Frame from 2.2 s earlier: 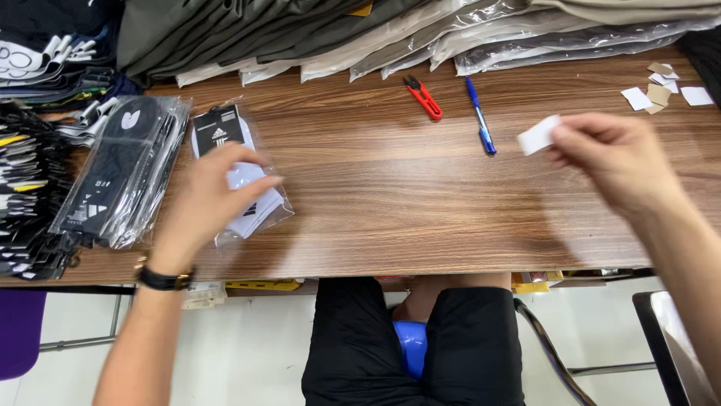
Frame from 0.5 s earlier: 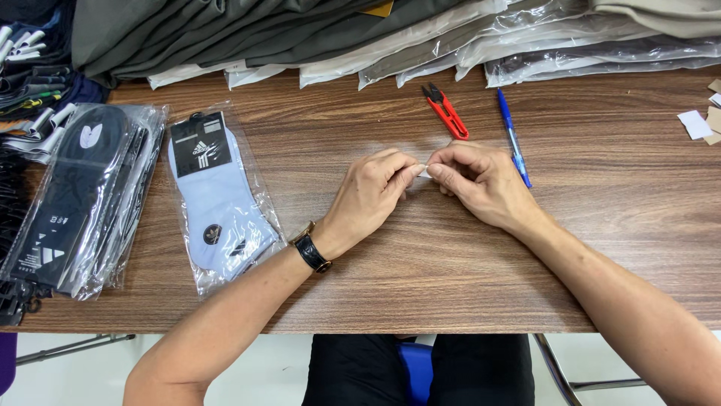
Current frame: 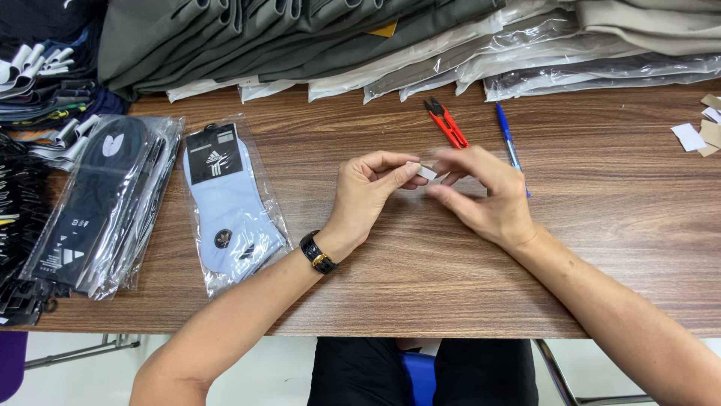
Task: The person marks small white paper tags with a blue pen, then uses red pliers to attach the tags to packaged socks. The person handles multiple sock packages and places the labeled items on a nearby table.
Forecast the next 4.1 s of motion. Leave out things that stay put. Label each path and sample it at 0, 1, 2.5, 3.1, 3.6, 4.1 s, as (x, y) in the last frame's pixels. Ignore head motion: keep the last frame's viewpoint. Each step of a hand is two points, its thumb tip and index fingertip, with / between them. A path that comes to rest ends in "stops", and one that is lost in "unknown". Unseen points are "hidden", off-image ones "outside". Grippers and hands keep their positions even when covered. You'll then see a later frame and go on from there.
small white paper tag: (426, 173) (410, 171) (389, 145) stops
red thread snips: (446, 123) (446, 123) (434, 140) (410, 159) stops
left hand: (413, 168)/(420, 160) (407, 165)/(412, 160) (385, 148)/(391, 137) (385, 151)/(392, 141) stops
right hand: (432, 187)/(435, 159) (475, 136)/(499, 122) (439, 138)/(429, 132) (420, 156)/(407, 180) (419, 155)/(409, 181) (421, 153)/(415, 182)

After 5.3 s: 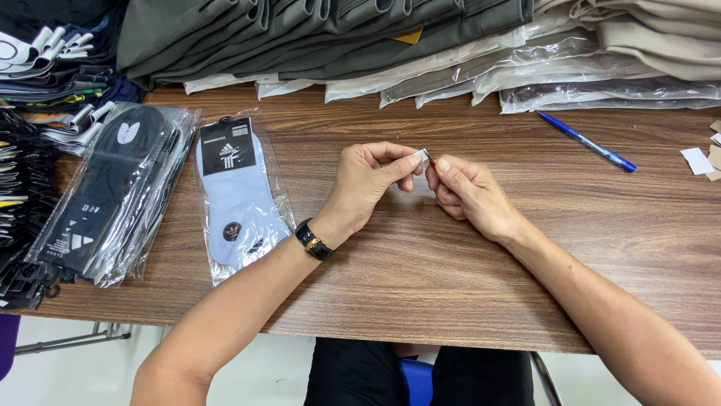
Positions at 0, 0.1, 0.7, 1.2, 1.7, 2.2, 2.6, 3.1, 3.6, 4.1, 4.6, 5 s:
small white paper tag: (420, 157) (421, 157) (420, 162) (419, 165) (417, 173) (418, 182) (421, 148) (417, 146) (412, 144) (408, 142) (419, 138) (428, 136)
red thread snips: (434, 167) (433, 167) (434, 171) (434, 171) (435, 174) (436, 178) (461, 136) (451, 144) (442, 152) (433, 160) (444, 177) (447, 170)
left hand: (415, 158)/(420, 155) (415, 158)/(421, 156) (413, 163)/(419, 161) (415, 167)/(419, 166) (416, 175)/(417, 174) (414, 180)/(415, 179) (415, 155)/(422, 146) (436, 175)/(440, 168) unknown
right hand: (443, 162)/(436, 190) (443, 162)/(436, 190) (442, 168)/(444, 194) (440, 170)/(442, 197) (437, 178)/(443, 201) (441, 180)/(447, 199) (464, 150)/(451, 159) unknown

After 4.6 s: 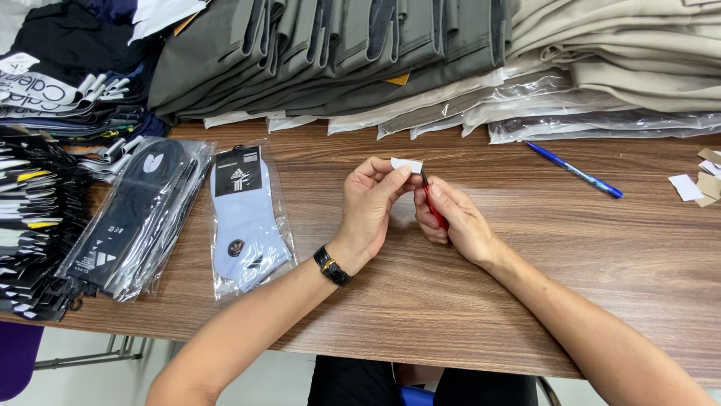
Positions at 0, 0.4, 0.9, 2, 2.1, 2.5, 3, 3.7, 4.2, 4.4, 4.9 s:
small white paper tag: (407, 166) (415, 164) (416, 165) (414, 166) (414, 166) (414, 167) (415, 167) (418, 170) (415, 170) (415, 171) (419, 176)
red thread snips: (433, 202) (435, 195) (436, 192) (435, 192) (435, 192) (436, 193) (439, 192) (439, 191) (436, 183) stops
left hand: (404, 170)/(402, 169) (412, 170)/(410, 172) (411, 170)/(409, 171) (410, 172)/(408, 172) (410, 172)/(408, 172) (409, 172)/(408, 172) (410, 171)/(409, 172) (414, 174)/(414, 170) (414, 174)/(413, 171) (413, 176)/(412, 170) (417, 180)/(416, 176)
right hand: (436, 187)/(422, 207) (440, 180)/(425, 202) (441, 178)/(427, 200) (441, 177)/(426, 199) (442, 177)/(427, 200) (442, 177)/(429, 201) (443, 175)/(434, 200) (443, 178)/(435, 202) (442, 179)/(442, 205) stops

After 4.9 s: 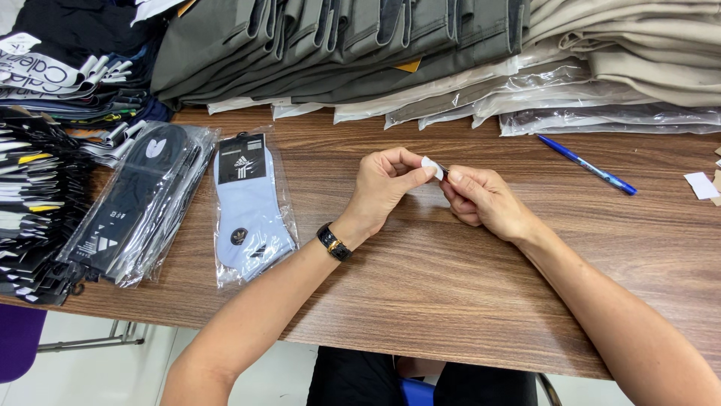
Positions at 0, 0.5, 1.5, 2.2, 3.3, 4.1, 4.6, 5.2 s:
red thread snips: (449, 177) (449, 180) (450, 179) (472, 173) (447, 169) stops
right hand: (454, 173)/(457, 200) (453, 173)/(457, 201) (450, 173)/(454, 201) (471, 156)/(451, 169) (455, 165)/(446, 189) (456, 163)/(447, 188) stops

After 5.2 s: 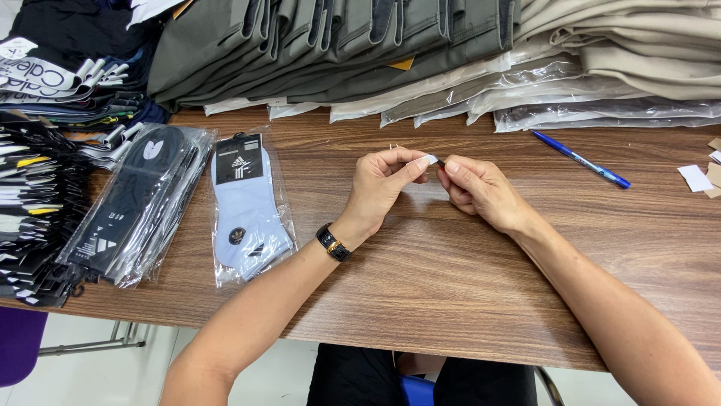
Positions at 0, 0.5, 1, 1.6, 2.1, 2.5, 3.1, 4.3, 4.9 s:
small white paper tag: (430, 159) (431, 162) (431, 163) (430, 167) (422, 165) (335, 65) (312, 205) (431, 261) (429, 242)
red thread snips: (446, 167) (448, 168) (448, 168) (446, 172) (447, 172) hidden hidden (568, 156) (568, 156)
left hand: (422, 163)/(429, 158) (423, 165)/(429, 161) (422, 165)/(429, 162) (424, 169)/(429, 169) (415, 164)/(419, 162) (325, 71)/(331, 65) (299, 206)/(300, 203) (422, 274)/(418, 266) (426, 253)/(431, 248)
right hand: (452, 162)/(449, 189) (452, 165)/(454, 190) (452, 167)/(455, 192) (447, 170)/(455, 195) (451, 167)/(456, 193) (417, 149)/(407, 129) (352, 146)/(343, 135) (444, 281)/(447, 274) (497, 255)/(502, 279)

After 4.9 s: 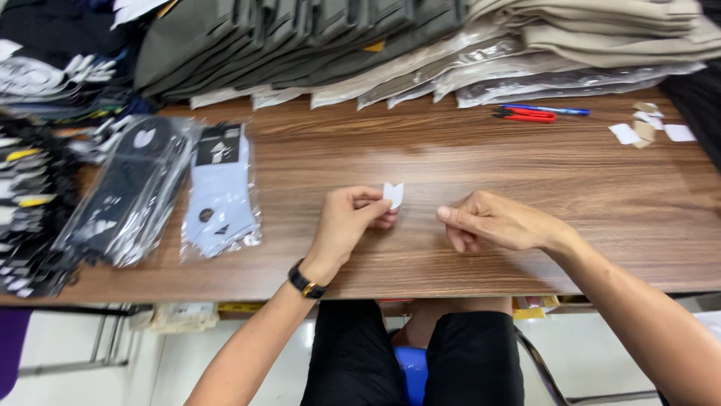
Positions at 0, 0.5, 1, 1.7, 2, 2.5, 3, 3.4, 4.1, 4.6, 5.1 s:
small white paper tag: (393, 195) (390, 189) (380, 187) (375, 168) stops
blue ballpoint pen: (544, 109) (537, 108) (572, 144) (430, 130) (430, 127) (425, 135) (422, 150) stops
left hand: (388, 200)/(393, 197) (387, 190)/(385, 193) (369, 224)/(378, 188) (368, 200)/(372, 171) (366, 200)/(371, 166) (363, 198)/(371, 167) (362, 200)/(370, 167) (360, 200)/(370, 168) (361, 201)/(370, 168) (361, 201)/(370, 168) (358, 195)/(366, 168)
right hand: (450, 197)/(457, 222) (553, 116)/(559, 106) (606, 96)/(594, 115) (455, 92)/(442, 110) (438, 100)/(437, 111) (404, 145)/(408, 140) (392, 156)/(400, 155) stops

